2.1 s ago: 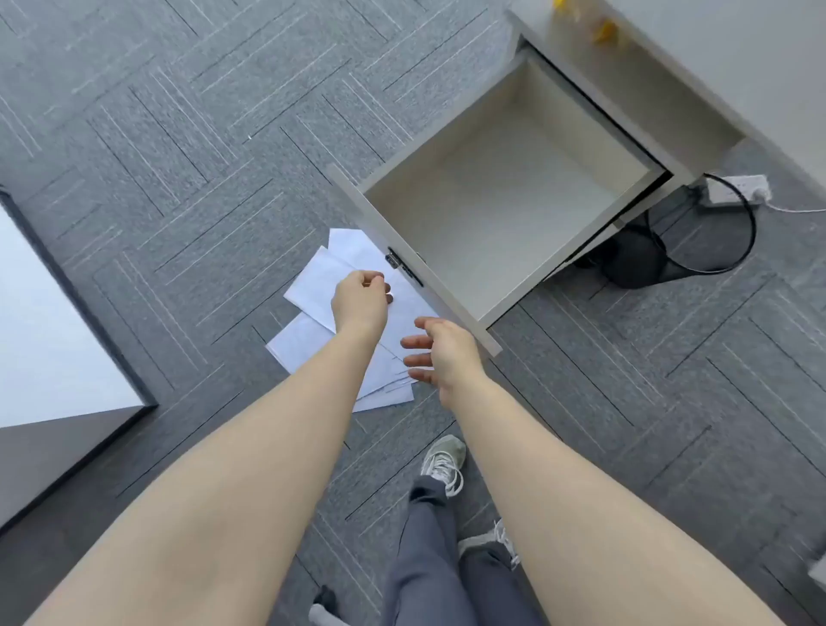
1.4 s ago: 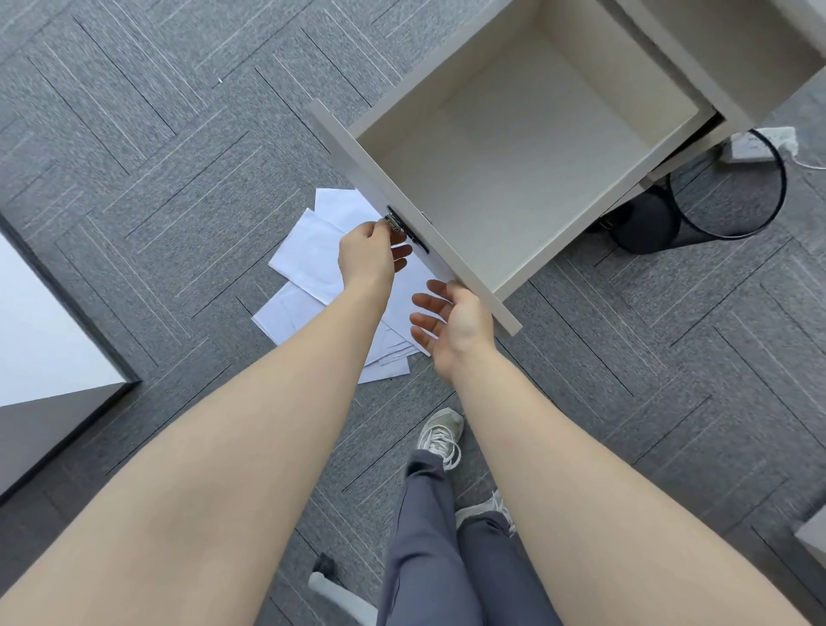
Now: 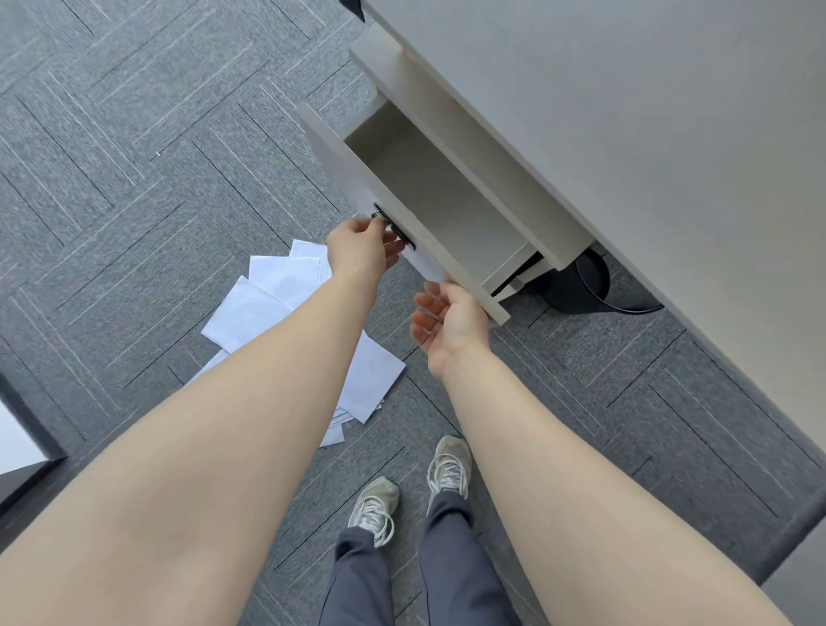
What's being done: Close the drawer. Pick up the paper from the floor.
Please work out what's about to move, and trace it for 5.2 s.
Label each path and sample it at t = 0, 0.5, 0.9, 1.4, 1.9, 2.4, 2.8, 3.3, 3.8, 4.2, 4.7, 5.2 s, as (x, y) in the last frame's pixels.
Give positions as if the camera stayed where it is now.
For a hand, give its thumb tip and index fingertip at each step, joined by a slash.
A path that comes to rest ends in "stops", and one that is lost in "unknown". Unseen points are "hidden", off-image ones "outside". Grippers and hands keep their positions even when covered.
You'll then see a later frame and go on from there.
light grey cabinet drawer: (419, 207) (434, 196) (445, 194) (450, 189) (449, 186) (449, 186) (449, 186) (449, 186) (449, 186) (449, 186) (449, 186) hidden
small silver key: (377, 216) (409, 187) (424, 172) (430, 166) (432, 172) (429, 174) (435, 171) (431, 168) (431, 172) (431, 172) hidden hidden
left hand: (378, 222)/(382, 226) (413, 192)/(414, 195) (429, 178)/(430, 184) (432, 173)/(433, 178) (426, 187)/(424, 167) (431, 174)/(417, 175) (417, 184)/(417, 181) (427, 169)/(423, 190) (376, 230)/(383, 228) (246, 355)/(259, 349) (197, 437)/(204, 430) (251, 410)/(254, 406)
right hand: (436, 285)/(424, 288) (472, 255)/(456, 257) (486, 242)/(471, 243) (492, 233)/(479, 234) (479, 244)/(466, 241) (488, 233)/(465, 234) (489, 231)/(464, 233) (486, 234)/(465, 232) (445, 248)/(429, 245) (300, 324)/(280, 323) (239, 394)/(237, 391) (291, 367)/(288, 365)

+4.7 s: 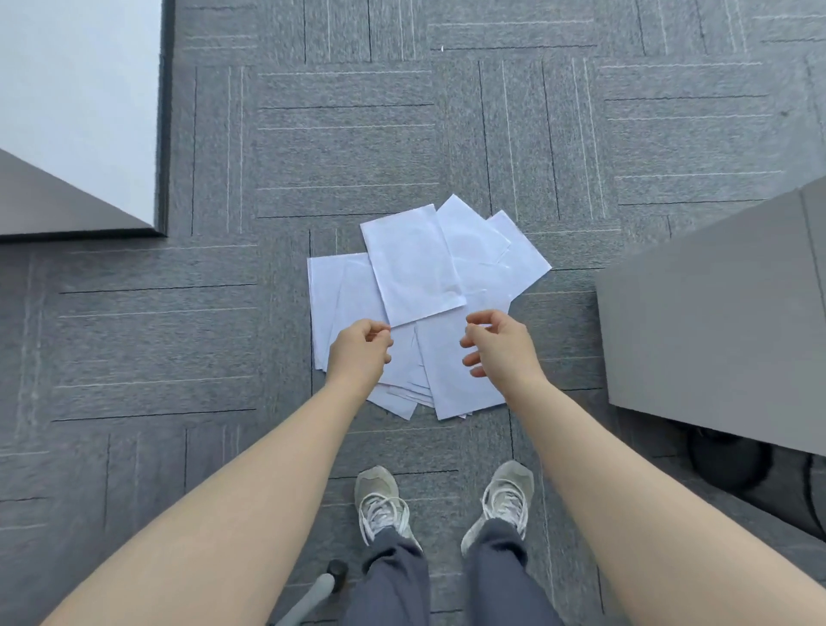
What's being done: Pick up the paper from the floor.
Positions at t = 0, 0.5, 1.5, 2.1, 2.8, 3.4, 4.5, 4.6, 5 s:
stack of white paper sheets: (413, 265) (413, 265) (414, 275) (443, 320) (460, 363) (461, 350) (452, 285) (448, 280) (442, 304)
left hand: (382, 332)/(391, 330) (384, 333)/(388, 331) (390, 294)/(389, 298) (416, 351)/(414, 345) (432, 368)/(427, 370) (414, 338)/(416, 329) (428, 303)/(424, 288) (424, 297)/(418, 282) (415, 310)/(407, 290)
right hand: (474, 329)/(466, 322) (452, 324)/(446, 320) (454, 290)/(458, 284) (477, 337)/(479, 335) (496, 353)/(498, 358) (496, 342)/(499, 344) (481, 304)/(481, 297) (477, 303)/(477, 292) (465, 314)/(468, 302)

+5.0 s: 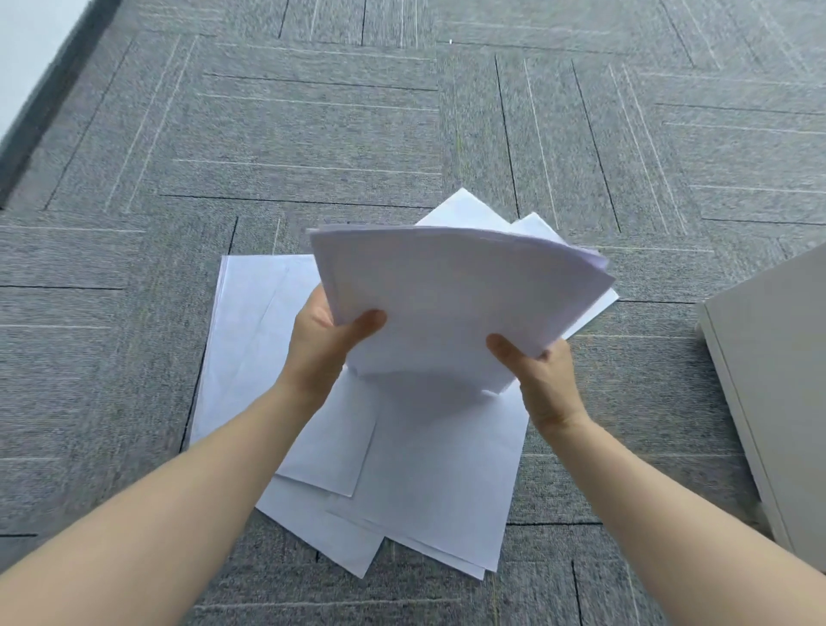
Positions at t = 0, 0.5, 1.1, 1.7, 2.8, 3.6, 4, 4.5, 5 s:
stack of white paper sheets: (445, 303) (386, 327) (407, 384) (422, 383) (463, 387) (395, 349) (386, 350) (468, 386) (491, 396)
left hand: (387, 321)/(374, 285) (343, 330)/(342, 324) (285, 384)/(230, 367) (243, 379)/(210, 381) (224, 338)/(220, 331) (344, 382)/(347, 359) (340, 387)/(337, 356) (339, 309)/(330, 301) (391, 289)/(341, 263)
right hand: (489, 340)/(496, 315) (440, 331)/(435, 319) (447, 372)/(444, 359) (460, 372)/(459, 360) (503, 378)/(501, 364) (464, 346)/(452, 341) (439, 369)/(436, 356) (516, 396)/(510, 383) (540, 407)/(532, 393)

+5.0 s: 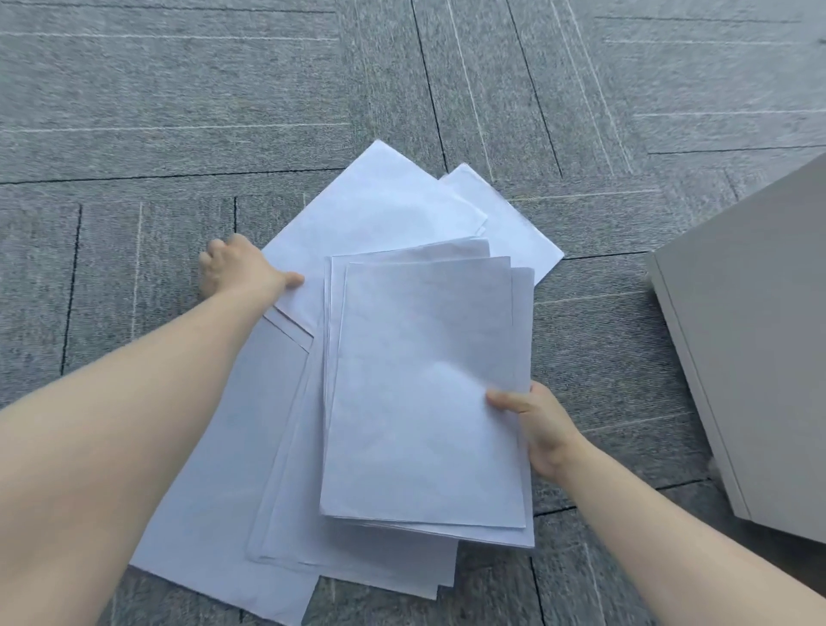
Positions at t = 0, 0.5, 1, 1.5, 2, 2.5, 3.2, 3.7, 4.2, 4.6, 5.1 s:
stack of white paper sheets: (429, 391) (433, 369) (446, 328) (422, 319) (422, 332) (424, 339) (452, 355) (451, 346) (419, 361) (337, 362) (342, 360)
left hand: (301, 277)/(233, 252) (276, 264)/(260, 275) (182, 275)/(180, 265) (193, 327)/(192, 324) (285, 443)/(269, 461) (307, 434)/(299, 436) (101, 365)/(84, 356) (73, 359)/(64, 341) (199, 371)/(193, 353) (254, 395)/(239, 364) (274, 404)/(255, 355)
right hand: (484, 398)/(474, 382) (487, 380)/(480, 364) (496, 359)/(483, 349) (479, 357)/(457, 343) (477, 360)/(460, 349) (480, 364)/(466, 359) (500, 374)/(506, 355) (500, 361)/(506, 345) (445, 371)/(440, 356) (423, 357)/(410, 352) (411, 380)/(408, 366)

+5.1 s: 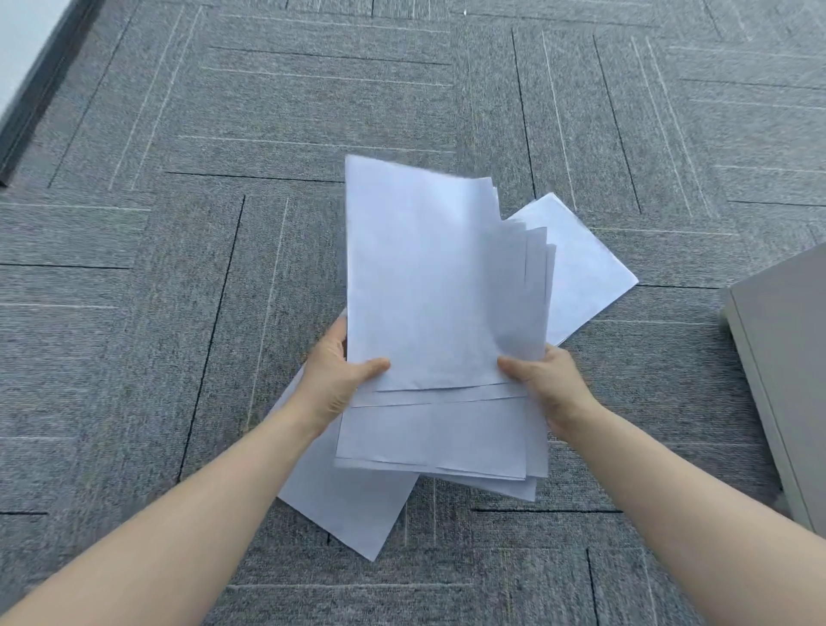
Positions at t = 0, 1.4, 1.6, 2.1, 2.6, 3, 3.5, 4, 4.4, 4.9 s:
stack of white paper sheets: (443, 336) (534, 326) (541, 329) (552, 343) (563, 345) (563, 347) (558, 330) (446, 328) (441, 317) (438, 198)
left hand: (386, 360)/(376, 319) (343, 318)/(344, 305) (400, 300)/(397, 290) (451, 287)/(434, 274) (455, 293)/(436, 279) (414, 282)/(411, 279) (284, 296)/(276, 286) (354, 327)/(351, 317) (386, 342)/(377, 325) (390, 306)/(378, 274)
right hand: (497, 363)/(495, 351) (582, 371)/(576, 355) (593, 373)/(585, 356) (610, 388)/(603, 374) (623, 393)/(615, 379) (620, 391)/(615, 380) (605, 368)/(608, 356) (523, 360)/(518, 347) (514, 356)/(504, 345) (511, 317)/(511, 314)

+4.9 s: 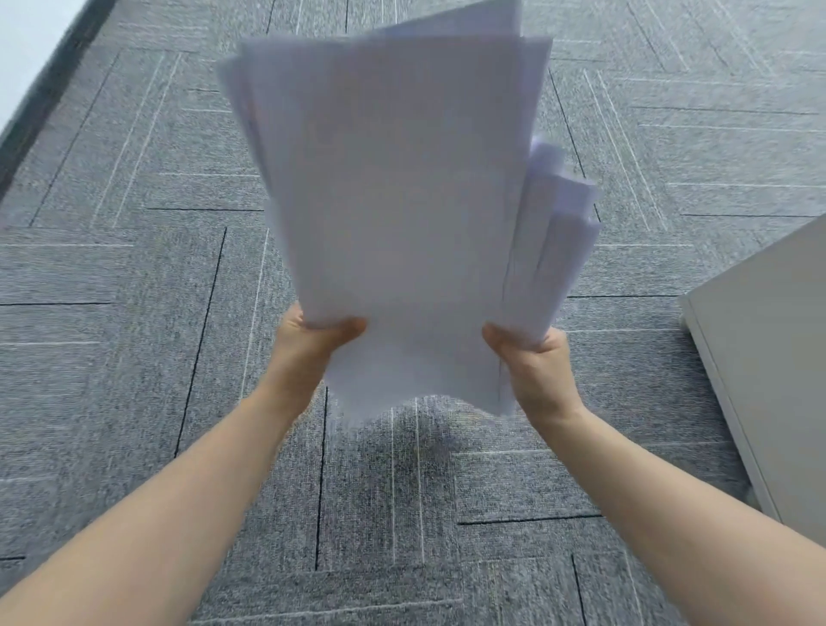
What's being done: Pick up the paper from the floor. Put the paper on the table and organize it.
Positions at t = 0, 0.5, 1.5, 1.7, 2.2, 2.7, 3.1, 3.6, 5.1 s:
stack of white paper sheets: (407, 226) (429, 290) (475, 183) (562, 18) hidden hidden hidden hidden hidden
left hand: (367, 328)/(355, 298) (385, 341)/(380, 321) (405, 258)/(391, 240) (438, 140)/(421, 114) unknown
right hand: (481, 333)/(480, 330) (476, 331)/(479, 319) (533, 247)/(544, 229) (649, 108)/(676, 70) unknown

